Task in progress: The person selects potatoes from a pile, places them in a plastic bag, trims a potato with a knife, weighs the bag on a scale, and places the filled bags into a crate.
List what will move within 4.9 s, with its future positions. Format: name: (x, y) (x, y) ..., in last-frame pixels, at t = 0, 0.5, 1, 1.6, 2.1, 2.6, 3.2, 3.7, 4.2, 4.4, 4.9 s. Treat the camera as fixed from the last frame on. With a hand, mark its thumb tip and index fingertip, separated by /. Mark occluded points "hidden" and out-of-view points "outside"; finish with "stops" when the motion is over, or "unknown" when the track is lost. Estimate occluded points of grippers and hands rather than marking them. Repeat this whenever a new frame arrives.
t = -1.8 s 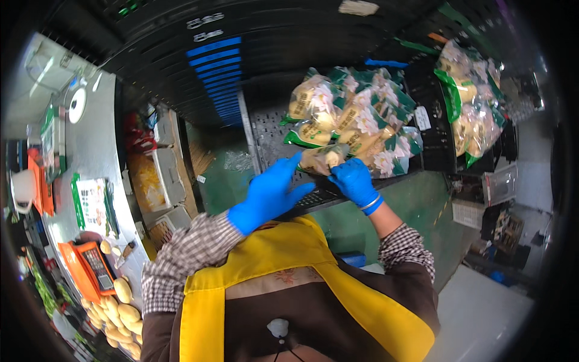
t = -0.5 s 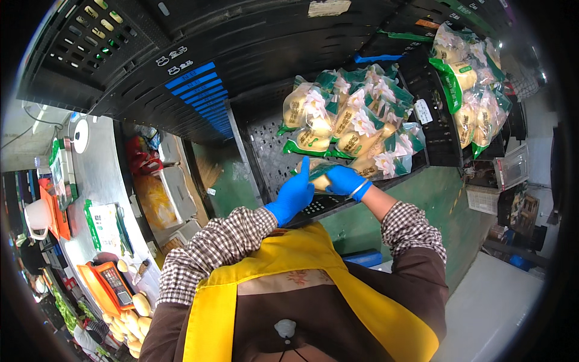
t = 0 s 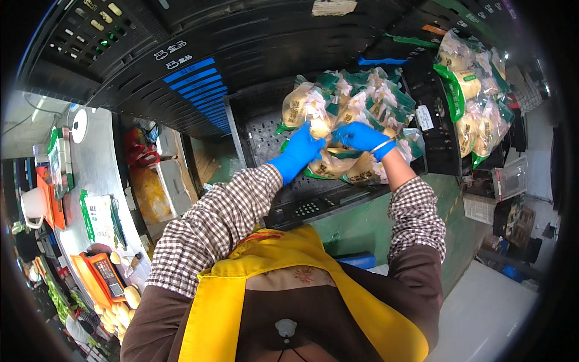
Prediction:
green-and-clear plastic bag: (101, 220) (101, 220) (101, 220) (101, 220) (101, 220) (101, 220) (98, 222) (88, 235) (59, 248) (65, 260) (80, 286)
thick tan potato-like root: hidden hidden (151, 339) (154, 334) (157, 337) (104, 298) (110, 201) (109, 227) (82, 251) (80, 270) (85, 287)
left hand: (321, 142)/(310, 125) (200, 204)/(198, 193) (162, 319)/(159, 319) (169, 341)/(164, 346) (161, 330)/(155, 334) (110, 319)/(100, 314) (126, 225)/(126, 224) (96, 225)/(99, 228) (86, 242)/(82, 244) (86, 251)/(82, 252) (86, 281)/(83, 282)
right hand: (339, 146)/(334, 140) (285, 115)/(281, 105) (151, 299)/(146, 299) (157, 331)/(143, 330) (167, 329)/(149, 332) (118, 301)/(103, 283) (112, 184)/(116, 193) (112, 215)/(115, 206) (94, 238)/(90, 226) (84, 244)/(84, 244) (85, 263)/(87, 266)

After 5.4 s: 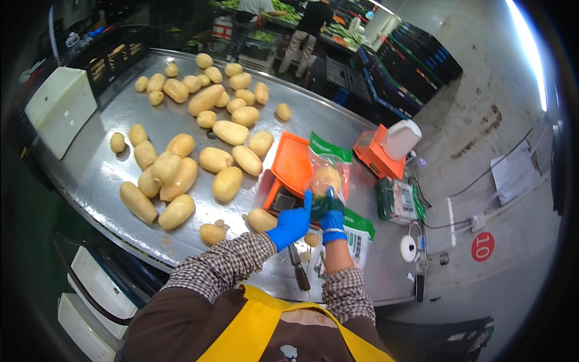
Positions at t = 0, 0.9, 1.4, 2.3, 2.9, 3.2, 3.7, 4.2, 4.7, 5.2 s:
thick tan potato-like root: (327, 180) (323, 166) (315, 161) stops
long narrow potato-like root: (138, 202) (138, 202) (138, 202) (142, 200) (149, 210) stops
plump pale potato-like root: (166, 167) (166, 167) (166, 167) (166, 167) (170, 173) (194, 204) (224, 231) (225, 234) (226, 239) (226, 239)
small oval potato-like root: (138, 135) (138, 135) (138, 135) (138, 135) (138, 135) (138, 135) (144, 133) (154, 132) (162, 145) (162, 145)
long tapered potato-like root: (205, 100) (205, 100) (205, 100) (205, 100) (205, 100) (205, 100) (205, 100) (205, 100) (213, 98) (197, 116)
left hand: (309, 221)/(310, 191) (313, 225)/(319, 196) (315, 226)/(319, 196) (147, 201)/(120, 189) (147, 205)/(135, 195) (137, 173)/(128, 168) (152, 141)/(134, 130) (153, 147)/(153, 127) (205, 112)/(199, 90) (200, 124)/(196, 105)
right hand: (331, 189)/(327, 188) (324, 183)/(327, 176) (327, 188)/(329, 183) (244, 241)/(243, 231) (168, 187)/(166, 160) (191, 223)/(187, 195) (216, 247)/(220, 223) (224, 229)/(232, 222) (257, 145)/(274, 133) (249, 160)/(259, 144)

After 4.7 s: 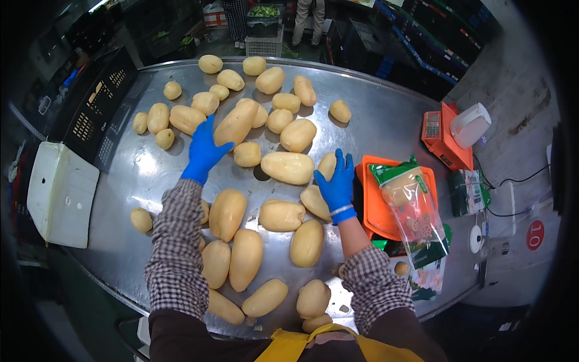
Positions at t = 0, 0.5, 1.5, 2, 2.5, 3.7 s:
long tapered potato-like root: (235, 124) (221, 152) (206, 166) (199, 173) stops
oval pale potato-like root: (328, 167) (322, 184) (302, 209) (308, 215) hidden (314, 222)
small round potato-like root: (280, 120) (280, 120) (277, 133) (249, 132) (346, 261) (410, 241)
left hand: (231, 145)/(211, 118) (229, 160)/(214, 135) (277, 143)/(275, 122) (245, 131)/(235, 125) (334, 252)/(342, 232) (396, 244)/(391, 249)
right hand: (318, 176)/(336, 155) (312, 196)/(319, 172) (295, 226)/(298, 200) (296, 236)/(305, 209) (344, 294)/(379, 270) (410, 244)/(416, 229)

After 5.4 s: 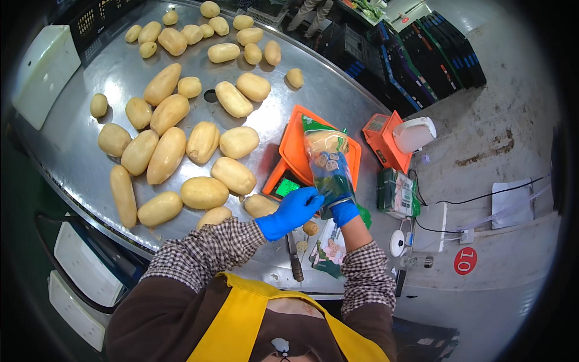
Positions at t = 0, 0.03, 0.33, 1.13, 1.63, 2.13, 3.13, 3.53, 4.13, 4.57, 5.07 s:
green-and-clear plastic bag: (327, 161) (328, 161) (332, 158) (332, 166) (330, 173) (327, 180) (327, 175) (394, 227) outside hidden (441, 353)
thick tan potato-like root: (324, 143) (324, 143) (324, 143) (324, 143) (324, 143) (324, 143) (324, 143) (356, 237) (380, 345) outside hidden
small round potato-like root: (327, 159) (327, 159) (332, 157) (331, 166) (329, 178) (327, 178) (327, 178) (370, 269) outside hidden hidden
left hand: (321, 199)/(317, 202) (322, 197)/(318, 200) (331, 191)/(325, 196) (350, 202)/(340, 204) (325, 214)/(321, 215) (313, 221)/(306, 228) (313, 200)/(304, 214) (391, 209)/(377, 224) (388, 359)/outside (283, 292)/(303, 276) (282, 297)/(296, 278)
right hand: (316, 174)/(314, 158) (315, 172)/(313, 158) (326, 179)/(322, 165) (323, 183)/(316, 172) (331, 216)/(326, 205) (280, 283)/(286, 271) (281, 317)/(278, 310) (320, 303)/(334, 290) outside unknown

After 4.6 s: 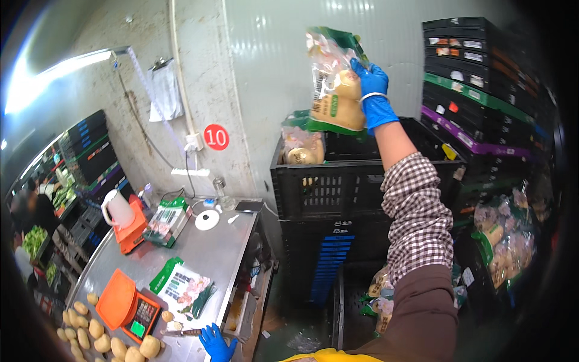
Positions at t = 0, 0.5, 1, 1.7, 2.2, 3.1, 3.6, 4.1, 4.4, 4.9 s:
green-and-clear plastic bag: (336, 81) (287, 145) (269, 151) (230, 163) (300, 150) (320, 126) (311, 146) hidden hidden hidden
thick tan potato-like root: (337, 110) hidden hidden hidden hidden (319, 147) hidden hidden hidden hidden
small round potato-like root: (346, 85) hidden hidden hidden hidden (324, 123) hidden hidden hidden hidden
left hand: (234, 339)/(212, 325) (235, 342)/(211, 331) (232, 336)/(207, 324) (215, 358)/(195, 344) (209, 349)/(195, 341) (204, 341)/(196, 332) (218, 360)/(200, 352) (212, 354)/(190, 346) outside unknown
right hand: (348, 64)/(352, 65) (297, 150)/(295, 145) unknown

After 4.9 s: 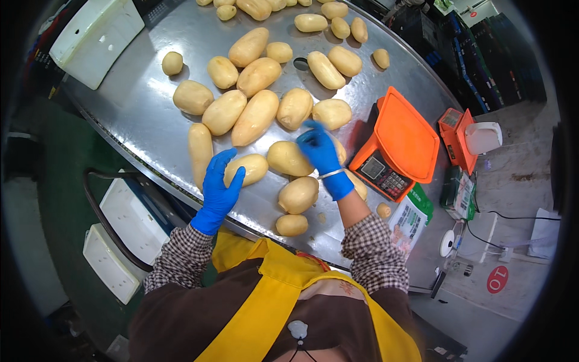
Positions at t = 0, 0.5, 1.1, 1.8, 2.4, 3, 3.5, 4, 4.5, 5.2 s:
green-and-clear plastic bag: (409, 220) (409, 220) (409, 220) (400, 217) (408, 219) (444, 203) (422, 152) (408, 137) (410, 143) (402, 135)
large oval yellow potato-like root: (289, 157) (299, 149) (396, 213) (410, 283) (401, 256) (419, 257) (422, 177) (416, 145) (412, 126) (407, 117)
left hand: (243, 170)/(234, 152) (292, 159)/(297, 129) (391, 213)/(393, 198) (374, 246)/(381, 240) (400, 239)/(396, 236) (425, 252)/(431, 248) (424, 212)/(431, 202) (396, 181)/(409, 156) (396, 185)/(419, 165) (392, 178)/(409, 149)
right hand: (300, 147)/(305, 124) (328, 205)/(328, 192) (387, 242)/(409, 224) (414, 289)/(418, 271) (407, 266)/(403, 248) (414, 259)/(425, 245) (418, 199)/(421, 190) (408, 157)/(410, 156) (402, 156)/(405, 145) (395, 142)/(395, 134)

